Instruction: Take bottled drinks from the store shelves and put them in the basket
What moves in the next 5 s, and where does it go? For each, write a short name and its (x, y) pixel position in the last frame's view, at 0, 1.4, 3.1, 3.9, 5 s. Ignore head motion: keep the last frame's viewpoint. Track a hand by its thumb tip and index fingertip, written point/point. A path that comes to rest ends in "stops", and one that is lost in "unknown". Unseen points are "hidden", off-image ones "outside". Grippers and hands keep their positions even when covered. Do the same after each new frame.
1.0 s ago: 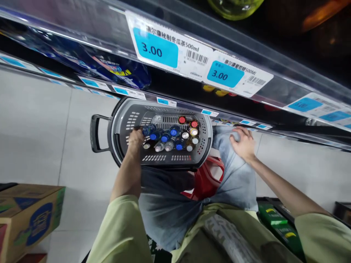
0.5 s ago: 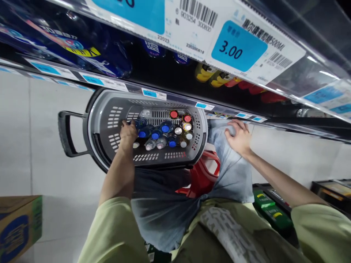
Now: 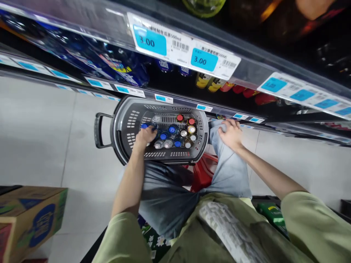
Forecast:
yellow-green drink bottle with blue label and white cap: hidden outside hidden (226, 196) (217, 187)
left hand: (156, 131)/(152, 129) (190, 169)/(192, 158) unknown

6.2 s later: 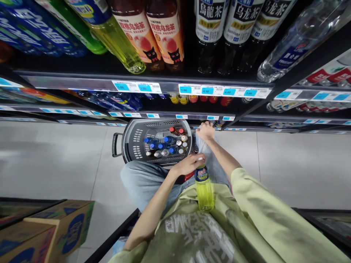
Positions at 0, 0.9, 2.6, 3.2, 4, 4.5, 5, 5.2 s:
yellow-green drink bottle with blue label and white cap: (203, 184) (181, 168) (161, 143) (161, 139) (157, 140) stops
pale yellow drink bottle with lemon label and white cap: (174, 99) (174, 99) (174, 99) (174, 99) (174, 99) (170, 116) (165, 134) (163, 142)
left hand: (203, 161)/(203, 164) (176, 155)/(174, 156) (161, 143)/(158, 140) (160, 138)/(158, 136) (164, 103)/(161, 94) unknown

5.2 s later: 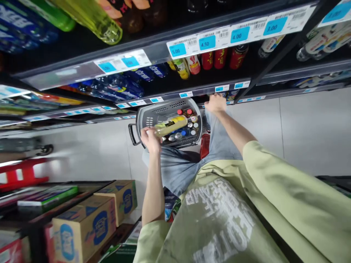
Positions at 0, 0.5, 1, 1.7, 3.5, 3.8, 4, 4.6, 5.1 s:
pale yellow drink bottle with lemon label and white cap: (169, 126) (181, 141) (185, 146) (181, 146) hidden (176, 117) stops
pale yellow drink bottle with lemon label and white cap: (182, 68) (182, 68) (182, 68) (182, 68) hidden hidden hidden (179, 72) (174, 75)
left hand: (148, 127)/(147, 129) (172, 143)/(169, 142) (182, 150)/(178, 147) (172, 149)/(174, 145) unknown
right hand: (205, 102)/(209, 101) (202, 103)/(207, 100) (202, 103)/(208, 100) (202, 102)/(208, 100) (200, 104)/(201, 101) (200, 104)/(202, 102) (200, 104)/(201, 102) (198, 105)/(202, 102) (196, 105)/(202, 101)

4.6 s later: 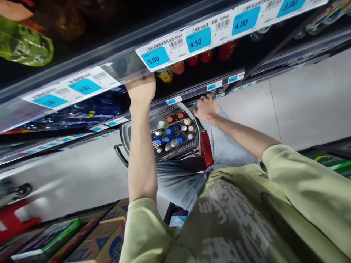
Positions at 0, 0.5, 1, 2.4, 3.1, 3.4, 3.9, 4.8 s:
pale yellow drink bottle with lemon label and white cap: (164, 75) (158, 81) hidden (236, 186) (230, 191) (230, 186) (227, 181) (155, 143)
left hand: (151, 72)/(148, 66) (164, 79)/(152, 78) unknown

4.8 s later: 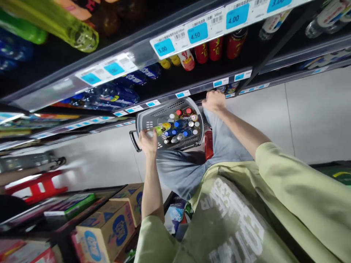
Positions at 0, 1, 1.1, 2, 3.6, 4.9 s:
pale yellow drink bottle with lemon label and white cap: (161, 129) (157, 119) (160, 120) hidden (165, 122) (165, 122)
white and pink drink bottle with red lettering: (186, 60) (186, 60) (186, 60) (186, 60) (186, 60) (191, 84)
left hand: (153, 130)/(149, 131) (155, 119)/(152, 119) (159, 121)/(156, 120) unknown
right hand: (202, 100)/(206, 98) (201, 96)/(205, 97) (201, 96)/(205, 97) (199, 98)/(201, 99) (205, 100)/(206, 100) (187, 99)/(184, 95)

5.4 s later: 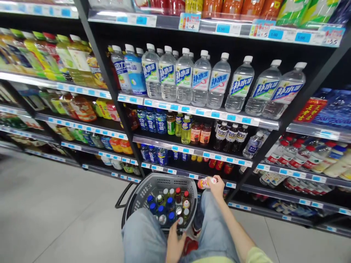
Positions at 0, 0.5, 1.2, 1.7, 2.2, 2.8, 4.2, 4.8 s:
white and pink drink bottle with red lettering: (207, 183) (199, 223) (191, 225) (193, 226) (194, 226) (194, 227) hidden (188, 203)
right hand: (208, 178)/(212, 180) (210, 206)/(211, 210) (206, 213)/(207, 221) (205, 212)/(206, 219) (205, 212)/(205, 216) (204, 213)/(204, 217) unknown

